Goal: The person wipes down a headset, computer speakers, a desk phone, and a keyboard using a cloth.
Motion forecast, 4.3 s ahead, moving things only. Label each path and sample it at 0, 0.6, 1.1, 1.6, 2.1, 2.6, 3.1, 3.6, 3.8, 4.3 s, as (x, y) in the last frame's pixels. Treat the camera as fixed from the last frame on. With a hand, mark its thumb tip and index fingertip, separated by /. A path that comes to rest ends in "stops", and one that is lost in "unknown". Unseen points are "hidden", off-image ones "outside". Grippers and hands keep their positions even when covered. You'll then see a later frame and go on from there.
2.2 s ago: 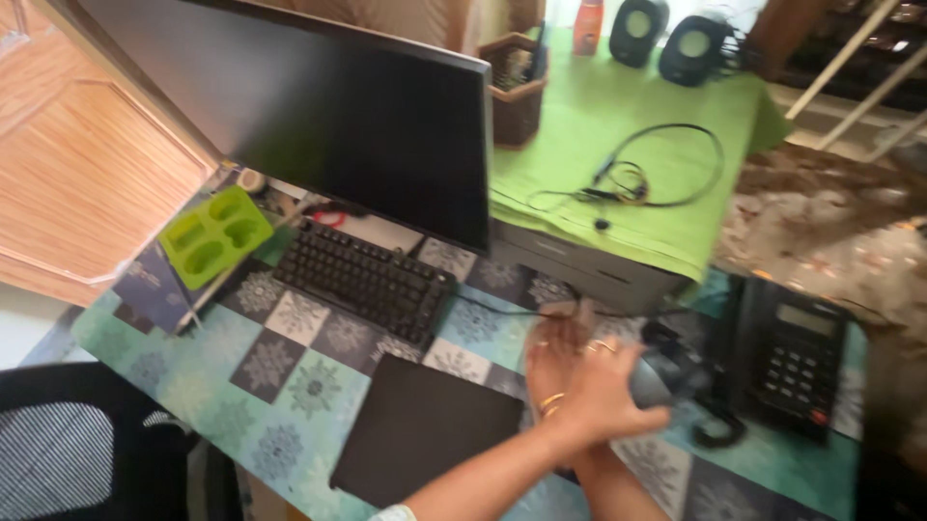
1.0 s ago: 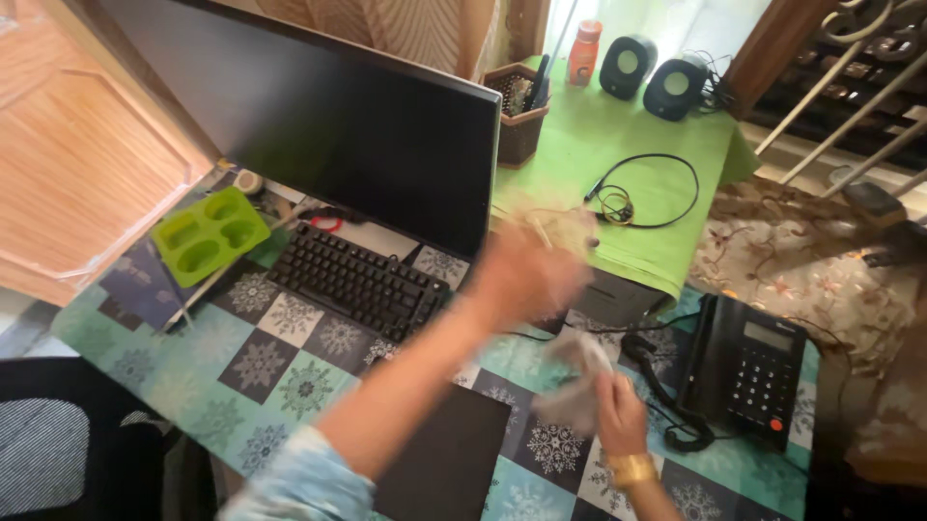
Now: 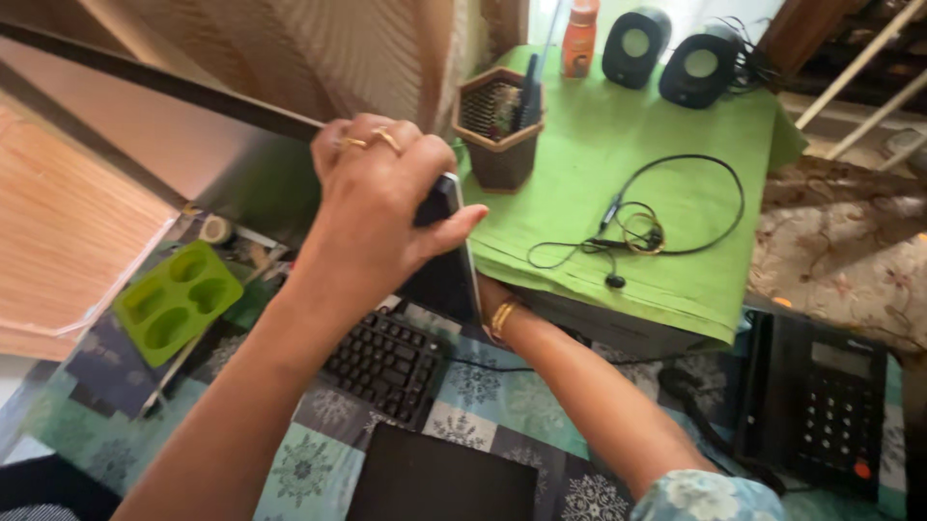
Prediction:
pinkish-grey cleaning cloth: (533, 325) (553, 334) (666, 358) (619, 383) outside outside outside outside outside outside
black mouse pad: (442, 480) (442, 480) (442, 480) outside (411, 520) outside outside stops
left hand: (476, 216)/(445, 173) (489, 207)/(458, 159) (508, 327)/(494, 283) (375, 471)/(356, 445) (367, 497)/(357, 468) outside outside outside outside outside
right hand: (433, 300)/(417, 261) (600, 361)/(574, 338) (707, 381)/(697, 357) (674, 424)/(659, 378) outside outside outside outside outside outside

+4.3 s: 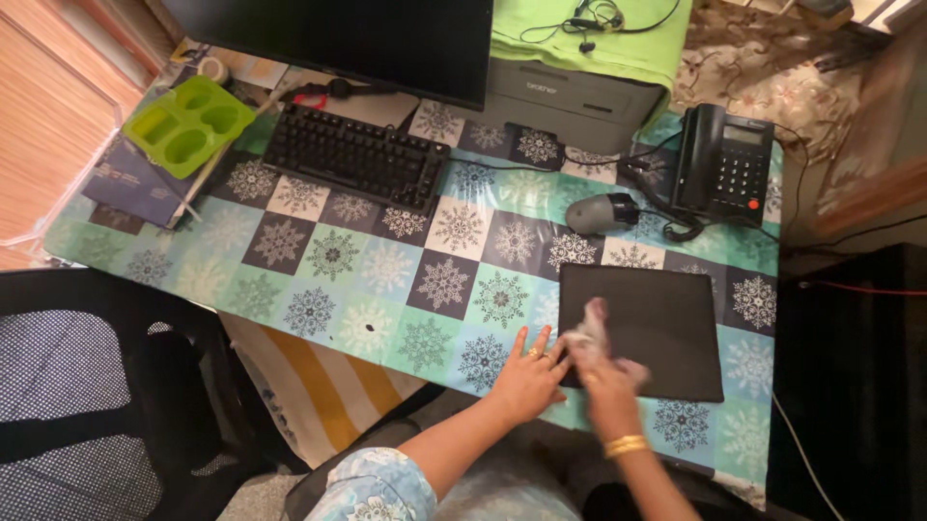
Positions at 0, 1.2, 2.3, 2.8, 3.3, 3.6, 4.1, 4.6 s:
pinkish-grey cleaning cloth: (597, 342) (572, 318) (501, 296) (343, 305) (327, 194) (444, 225) (479, 217) (477, 226)
black keyboard: (356, 158) (356, 158) (356, 158) (356, 158) (356, 158) (370, 154) (390, 179) (381, 198)
left hand: (561, 399)/(568, 356) (544, 321)/(538, 323) (492, 296)/(492, 282) (377, 312)/(375, 295) (322, 200)/(338, 197) (329, 162)/(321, 144) (309, 190)/(297, 204) (183, 201)/(154, 207)
right hand: (595, 376)/(581, 346) (586, 326)/(580, 309) (830, 304)/(872, 306) (562, 326)/(551, 295) (439, 259)/(444, 223) (470, 213)/(467, 206) (493, 201)/(492, 208) (485, 213)/(489, 212)

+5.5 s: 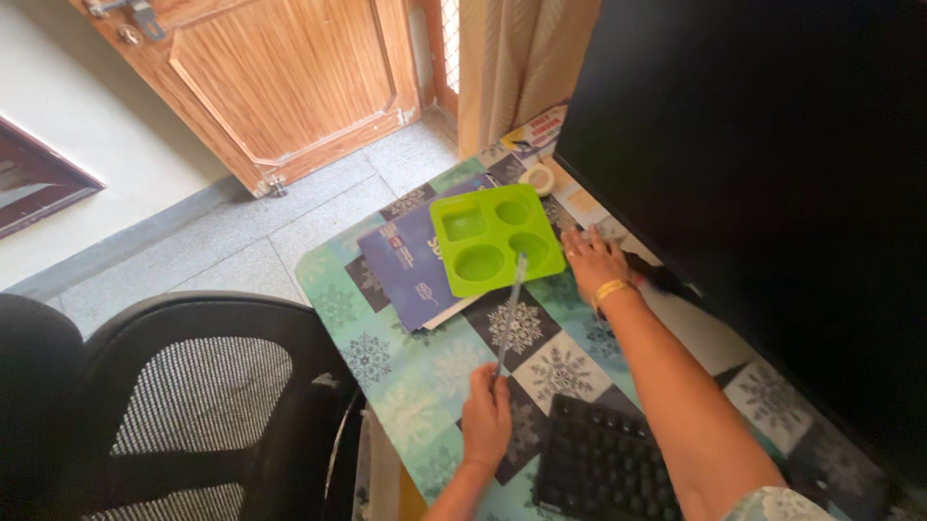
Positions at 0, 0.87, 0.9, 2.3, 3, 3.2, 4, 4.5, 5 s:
green silicone mould: (495, 239) (495, 239) (495, 239) (495, 239) (495, 239) (495, 239) (622, 399) outside outside
light blue pen: (511, 314) (856, 438) (916, 458) outside hidden hidden hidden outside outside
white pen: hidden (848, 479) (879, 492) hidden hidden hidden hidden hidden hidden
left hand: (499, 379)/(491, 368) (700, 440)/(700, 418) (731, 460)/(733, 436) outside (507, 332)/(490, 320) (449, 295)/(425, 289) (596, 363)/(586, 346) outside outside
right hand: (581, 263)/(564, 235) (869, 447)/(853, 420) (901, 459)/(881, 430) outside (735, 485)/(721, 460) (631, 443)/(619, 427) (726, 466)/(698, 437) outside outside

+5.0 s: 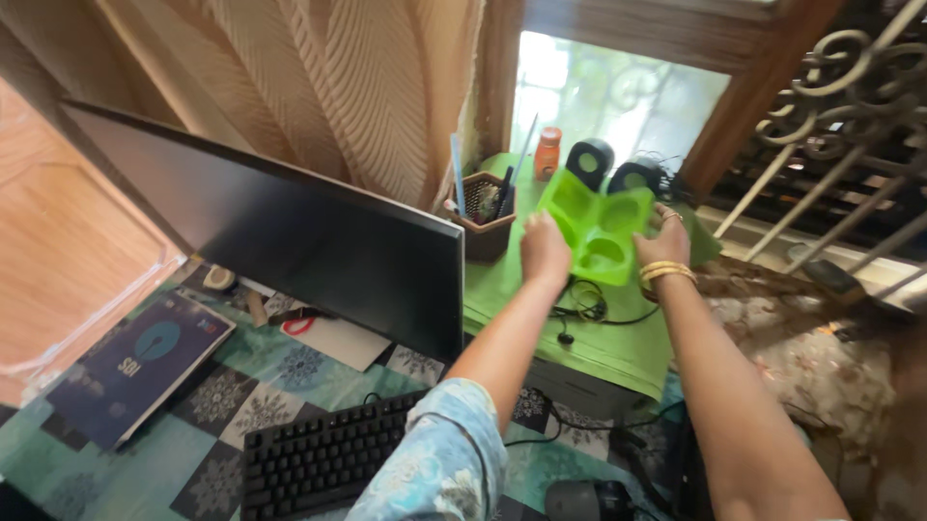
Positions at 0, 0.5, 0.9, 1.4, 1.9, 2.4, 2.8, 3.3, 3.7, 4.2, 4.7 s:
small white tape roll: (219, 276) (219, 276) (219, 276) (219, 276) (219, 276) (224, 289) (239, 281) (244, 326) (318, 399) (416, 330) (503, 269)
black wristwatch: (319, 317) (319, 317) (319, 317) (319, 317) (319, 317) (319, 317) (346, 320) (328, 359) (357, 400) (618, 413) (634, 296)
left hand: (548, 228)/(542, 210) (497, 370)/(511, 333) (266, 431)/(241, 375) (194, 420)/(152, 386) (291, 397)/(273, 360) (253, 312)/(245, 284) (269, 299)/(256, 270) (260, 323)/(241, 313) (334, 398)/(319, 370) (538, 301)/(551, 278) (560, 288)/(572, 240)
right hand: (634, 231)/(658, 201) (518, 373)/(510, 333) (280, 422)/(267, 373) (211, 419)/(208, 371) (373, 389)/(377, 350) (355, 368)/(361, 331) (368, 338)/(373, 311) (347, 376)/(353, 344) (376, 413)/(373, 375) (612, 436)/(602, 387) (626, 324)/(619, 279)

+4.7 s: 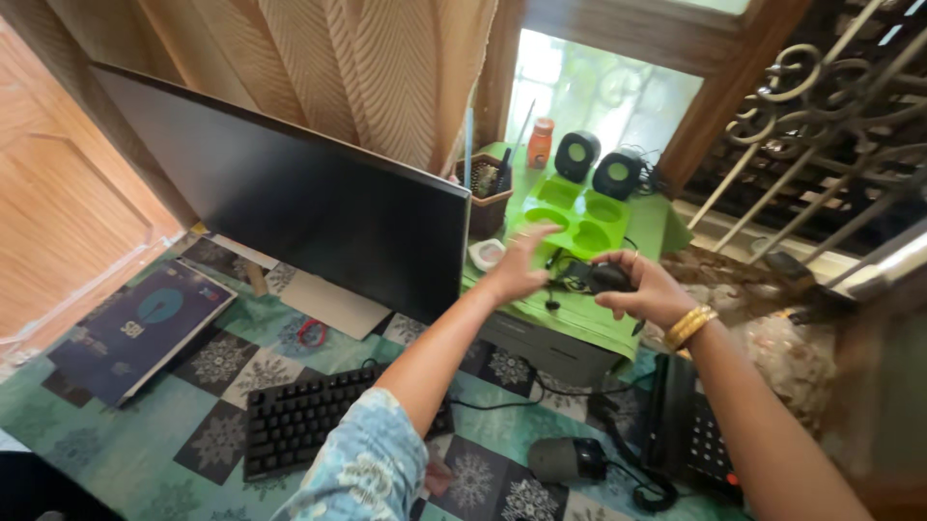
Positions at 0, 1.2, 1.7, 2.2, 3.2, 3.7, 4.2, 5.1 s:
pinkish-grey cleaning cloth: (435, 475) (435, 475) (406, 418) (413, 371) (586, 316) (600, 341) (537, 336) (373, 428)
black wristwatch: (604, 278) (582, 278) stops
small red band: (311, 333) (311, 333) (311, 333) (319, 348) (549, 204) (501, 181) hidden hidden
left hand: (541, 275)/(552, 232) (485, 428)/(488, 408) (368, 411)/(365, 408) (327, 378)/(324, 372) (564, 273)/(549, 251) (543, 207)/(521, 170) (536, 301)/(530, 286) (293, 389)/(296, 381)
right hand: (597, 303)/(592, 266) (519, 412)/(517, 396) (399, 427)/(401, 388) (408, 357)/(411, 353) (584, 282)/(596, 282) (605, 309)/(615, 313) (551, 306)/(540, 309) (391, 423)/(384, 390)

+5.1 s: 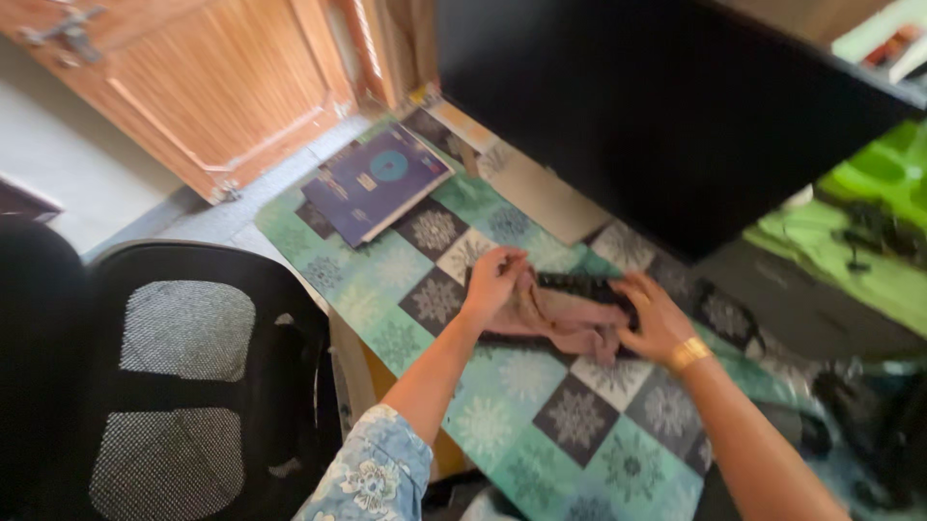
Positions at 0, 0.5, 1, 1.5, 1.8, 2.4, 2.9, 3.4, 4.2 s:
pinkish-grey cleaning cloth: (565, 318) (584, 312) (632, 312) (527, 270) (550, 258) (670, 306) (705, 388) (692, 342) (655, 373)
black keyboard: (553, 308) (553, 308) (563, 322) (580, 322) (584, 321) (582, 332) (574, 332) (558, 341) (561, 341)
left hand: (522, 259)/(524, 253) (581, 293)/(584, 286) (464, 287)/(468, 291) (464, 277)/(481, 301) (468, 278)/(484, 303) (475, 289)/(477, 298) (473, 301)/(484, 303) (455, 303)/(466, 302) (458, 316)/(470, 315)
right hand: (616, 323)/(616, 290) (598, 280)/(575, 275) (582, 301)/(609, 266) (493, 276)/(482, 269) (533, 278)/(536, 275) (684, 302)/(690, 296) (747, 363)/(745, 356) (712, 305)/(727, 278) (655, 384)/(664, 385)

